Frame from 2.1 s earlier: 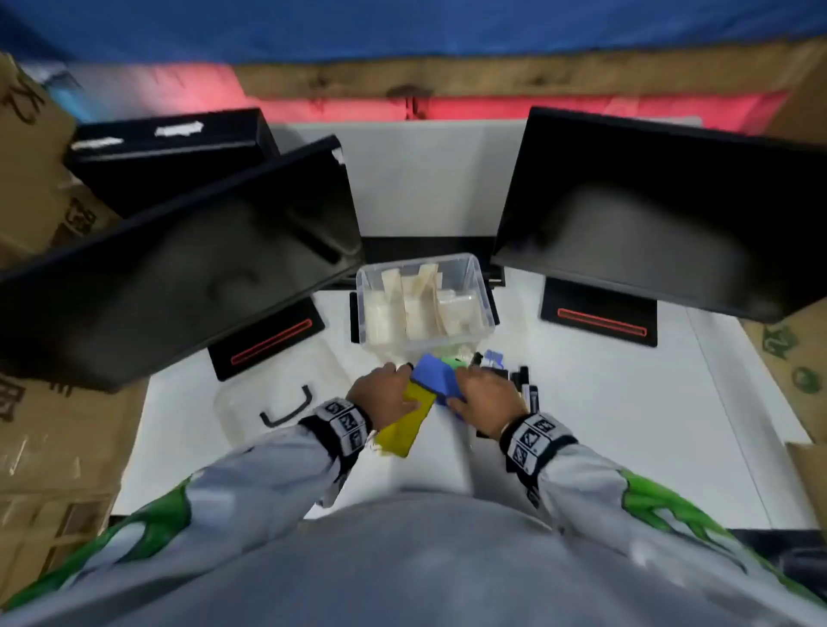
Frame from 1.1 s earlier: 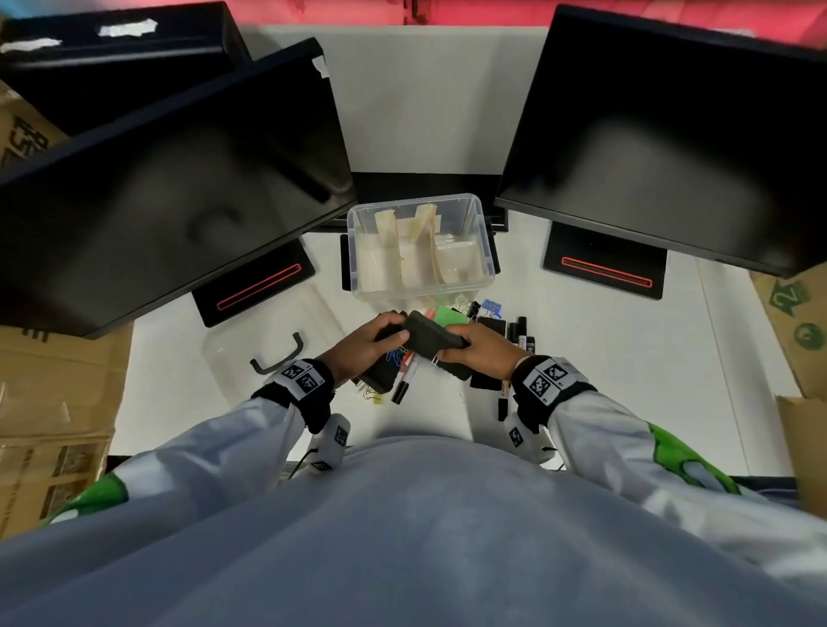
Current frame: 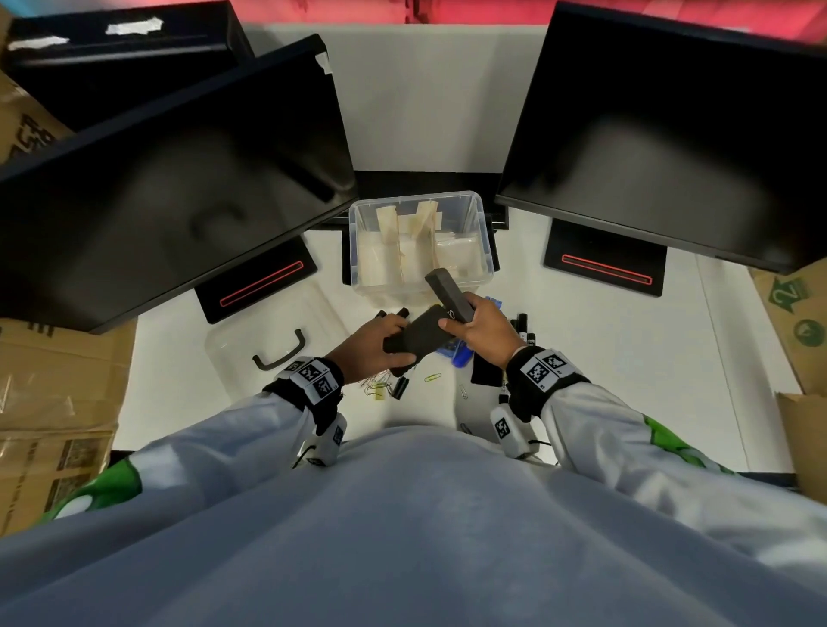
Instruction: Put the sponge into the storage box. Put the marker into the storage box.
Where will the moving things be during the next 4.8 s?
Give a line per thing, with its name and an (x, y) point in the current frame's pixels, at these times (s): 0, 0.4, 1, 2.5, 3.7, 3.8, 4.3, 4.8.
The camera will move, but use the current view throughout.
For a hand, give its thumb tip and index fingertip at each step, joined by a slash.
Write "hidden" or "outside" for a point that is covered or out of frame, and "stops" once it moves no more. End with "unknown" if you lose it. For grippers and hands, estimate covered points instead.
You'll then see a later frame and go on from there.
yellow sponge eraser: (419, 339) (392, 341) (412, 369) (382, 265) hidden hidden hidden hidden
blue sponge eraser: (451, 296) (463, 297) (446, 299) (392, 200) (381, 253) stops
orange and purple eraser with black felt: (487, 370) (487, 370) (487, 370) (487, 370) (487, 370) (487, 370) (479, 344) (448, 324)
left hand: (411, 358)/(410, 330) (384, 324)/(396, 329) (422, 336)/(411, 353) (358, 238)/(344, 246) (361, 239)/(357, 236) (398, 262)/(400, 268) (395, 349)/(388, 321) (385, 339)/(382, 325)
right hand: (439, 320)/(445, 310) (447, 319)/(449, 321) (451, 279)/(435, 309) (401, 184)/(408, 166) (427, 241)/(433, 253) (456, 291)/(472, 306) (466, 343)/(495, 305) (447, 322)/(437, 290)

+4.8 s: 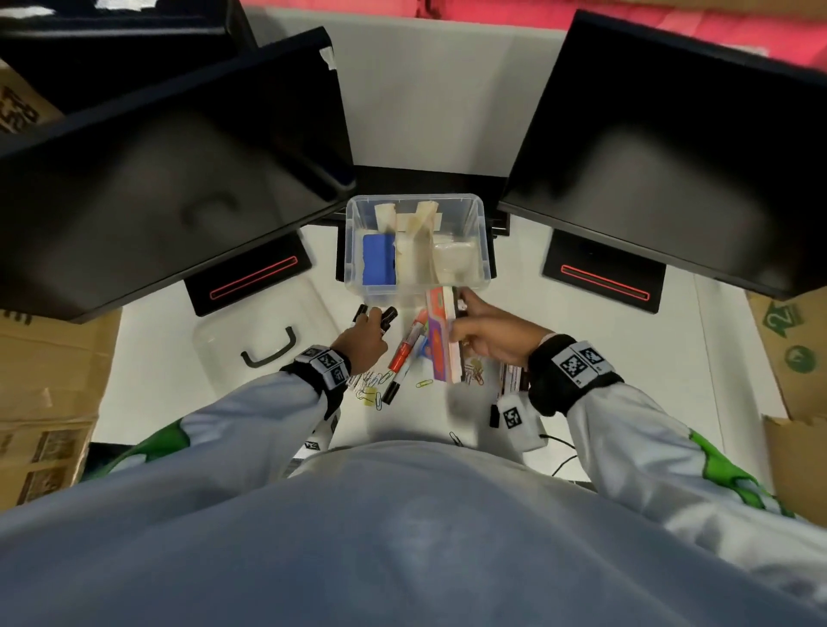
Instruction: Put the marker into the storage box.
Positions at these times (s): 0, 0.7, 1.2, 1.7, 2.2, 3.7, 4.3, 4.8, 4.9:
orange and purple eraser with black felt: (443, 334) (369, 254) (381, 243) stops
bunch of black markers: (376, 322) (365, 288) (416, 236) (413, 249) (410, 260) (410, 260) hidden hidden hidden
bunch of black-capped white markers: (509, 380) (509, 380) (509, 380) (509, 380) (516, 376) (540, 337) (400, 244) (405, 258) (405, 258)
red and black marker pair: (404, 354) (404, 354) (404, 354) (404, 354) (404, 354) (411, 336) (387, 327) (351, 293) (356, 265)
left hand: (378, 343)/(375, 328) (375, 301)/(374, 288) (427, 232)/(415, 217) (432, 254)/(429, 263) (360, 348)/(352, 326) (401, 352)/(391, 341) (384, 344)/(377, 351) (361, 308)/(356, 317) (369, 278)/(370, 288)
right hand: (443, 335)/(434, 299) (372, 243)/(366, 224) (475, 259)/(480, 217) (496, 253)/(497, 237) (485, 376)/(531, 339) (523, 337)/(530, 326) (401, 256)/(403, 251) (416, 238)/(425, 219) (420, 233)/(422, 230)

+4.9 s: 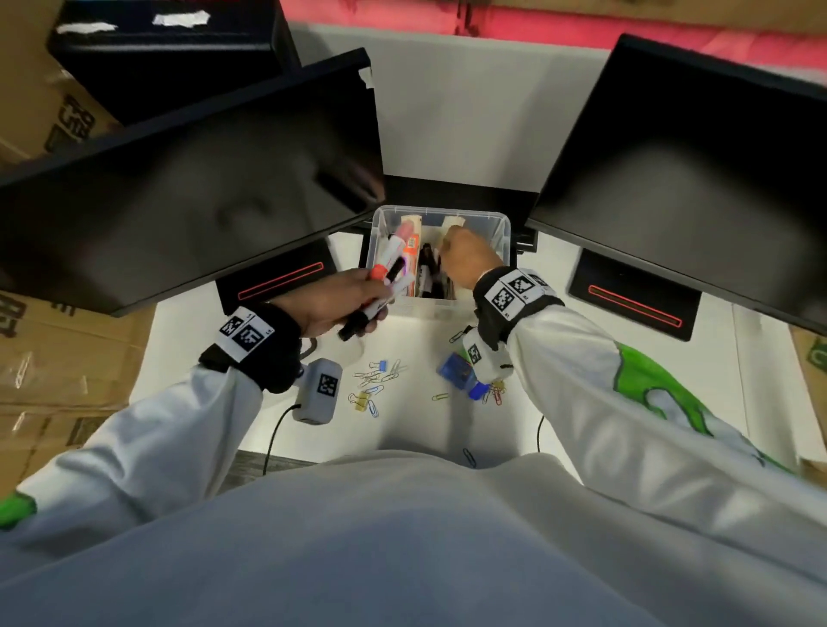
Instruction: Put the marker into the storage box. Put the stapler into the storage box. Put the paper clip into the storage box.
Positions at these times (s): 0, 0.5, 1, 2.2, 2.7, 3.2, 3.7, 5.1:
red and black marker pair: (380, 277) (439, 273) (447, 275) stops
small blue staple box: (456, 371) (456, 371) (456, 371) (459, 364) (469, 348) (422, 314) hidden (400, 292)
small green staple box: (477, 347) (477, 347) (477, 347) (474, 355) (511, 344) (478, 313) (444, 261) (402, 269)
small yellow binder clip: (360, 401) (360, 401) (360, 401) (360, 401) (360, 401) (360, 401) (360, 401) (393, 397)
left hand: (392, 292)/(392, 301) (452, 262)/(445, 261) (402, 273)/(398, 273) (466, 381)/(444, 349) (478, 372)/(448, 341) (432, 334)/(422, 310) (407, 281)/(390, 270) (384, 404)/(395, 388)
right hand: (445, 248)/(447, 245) (493, 280)/(511, 239) (491, 286)/(514, 238) (485, 373)/(475, 346) (502, 351)/(506, 333) (473, 322)/(471, 295) (444, 270)/(443, 238) (503, 399)/(503, 383)

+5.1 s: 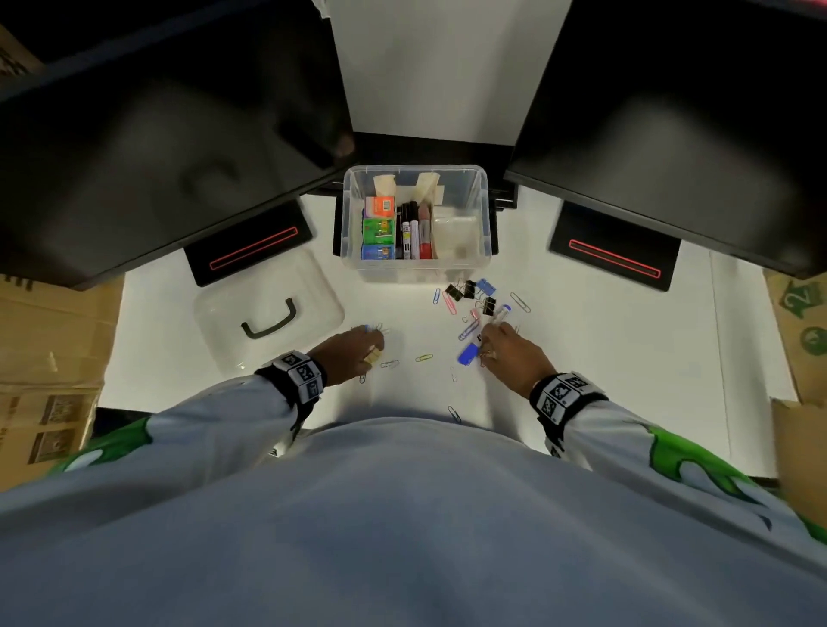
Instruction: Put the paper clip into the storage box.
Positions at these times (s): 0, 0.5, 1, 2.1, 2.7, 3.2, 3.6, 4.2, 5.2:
blue-capped marker: (483, 336) (469, 330) (428, 311) (417, 215) stops
small yellow binder clip: (372, 356) hidden hidden (470, 198) hidden hidden hidden hidden hidden
small blue binder clip: (364, 329) (364, 329) (367, 327) (476, 201) hidden hidden hidden hidden hidden
blue and black binder clip bunch: (482, 292) (482, 292) (482, 292) (480, 296) (475, 294) (515, 265) (464, 230) hidden (453, 248)
black binder clip: (454, 292) (454, 292) (454, 292) (454, 292) (454, 292) (469, 288) (473, 277) (482, 255) (442, 250)
left hand: (366, 367)/(378, 351) (349, 319)/(355, 308) (368, 331)/(363, 321) (480, 208)/(480, 196) (453, 215)/(470, 207) (445, 304)/(467, 293) (453, 297)/(471, 288) (484, 239)/(486, 240) (474, 304)/(474, 292)
right hand: (486, 355)/(485, 340) (483, 341)/(480, 318) (432, 322)/(440, 318) (479, 311)/(480, 282) (477, 315)/(483, 292) (505, 270)/(519, 257) (465, 241)/(463, 218) (482, 331)/(488, 320) (519, 319)/(505, 317)

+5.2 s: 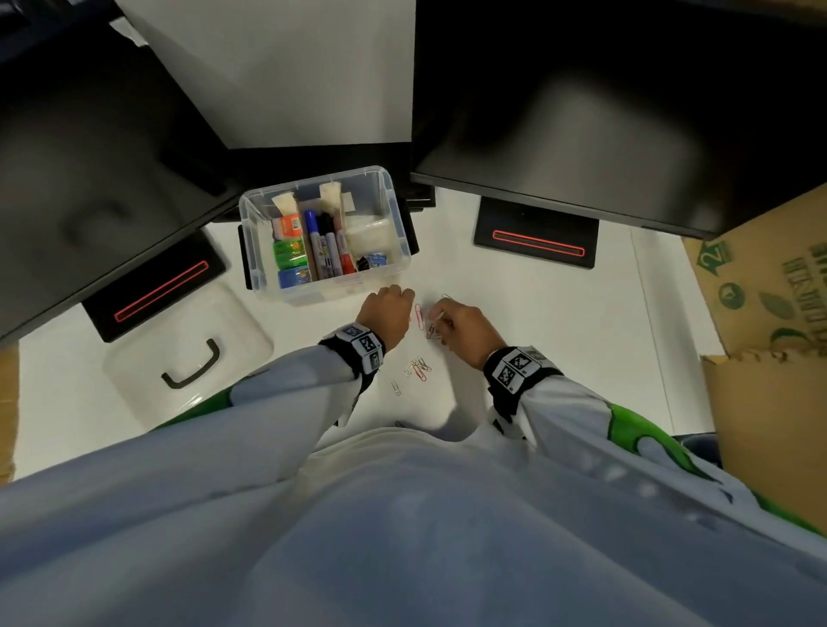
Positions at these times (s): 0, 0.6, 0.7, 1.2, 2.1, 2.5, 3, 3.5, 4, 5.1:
bunch of coloured paper clips: hidden (426, 333) (426, 333) (426, 333) (396, 344) (397, 346) (370, 207) hidden hidden hidden
left hand: (403, 314)/(403, 301) (352, 238)/(360, 227) (346, 270)/(352, 272) (299, 410)/(286, 367) (341, 379)/(340, 357) (339, 369)/(339, 369) (348, 205)/(345, 200) (337, 201)/(351, 201) (380, 235)/(380, 250) (428, 231)/(408, 239)
right hand: (448, 324)/(434, 324) (401, 251)/(389, 238) (401, 278)/(397, 274) (392, 419)/(390, 412) (409, 372)/(400, 345) (414, 350)/(405, 346) (384, 211)/(376, 204) (400, 212)/(392, 209) (435, 344)/(433, 324) (425, 382)/(419, 353)

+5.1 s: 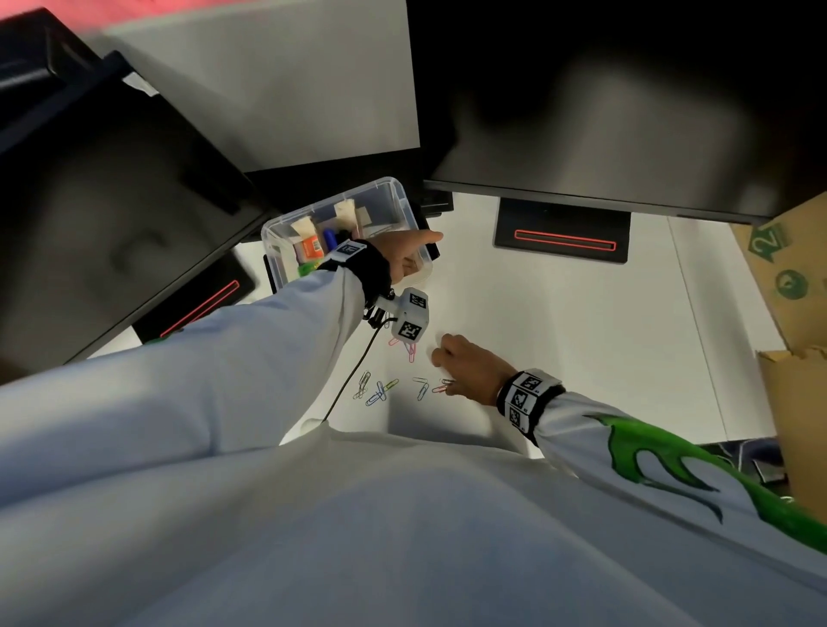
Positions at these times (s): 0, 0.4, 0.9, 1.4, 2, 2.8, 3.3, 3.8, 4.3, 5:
small cluster of paper clips: (368, 388) (368, 388) (368, 388) (368, 388) (368, 388) (386, 379) (383, 371) (362, 237) (372, 235) (372, 235)
left hand: (443, 239)/(425, 248) (447, 239)/(415, 245) (441, 236)/(423, 240) (427, 246)/(416, 255) (384, 233)/(378, 232) (379, 392)/(376, 366) (373, 382)/(373, 378) (359, 254)/(364, 250) (370, 253)/(364, 224) (380, 386)/(380, 384)
right hand: (450, 390)/(442, 361) (448, 380)/(442, 372) (455, 375)/(444, 372) (444, 323)/(448, 318) (415, 245)/(418, 243) (416, 387)/(413, 373) (421, 378)/(418, 380) (395, 240)/(384, 236) (396, 244)/(394, 242) (412, 358)/(417, 361)

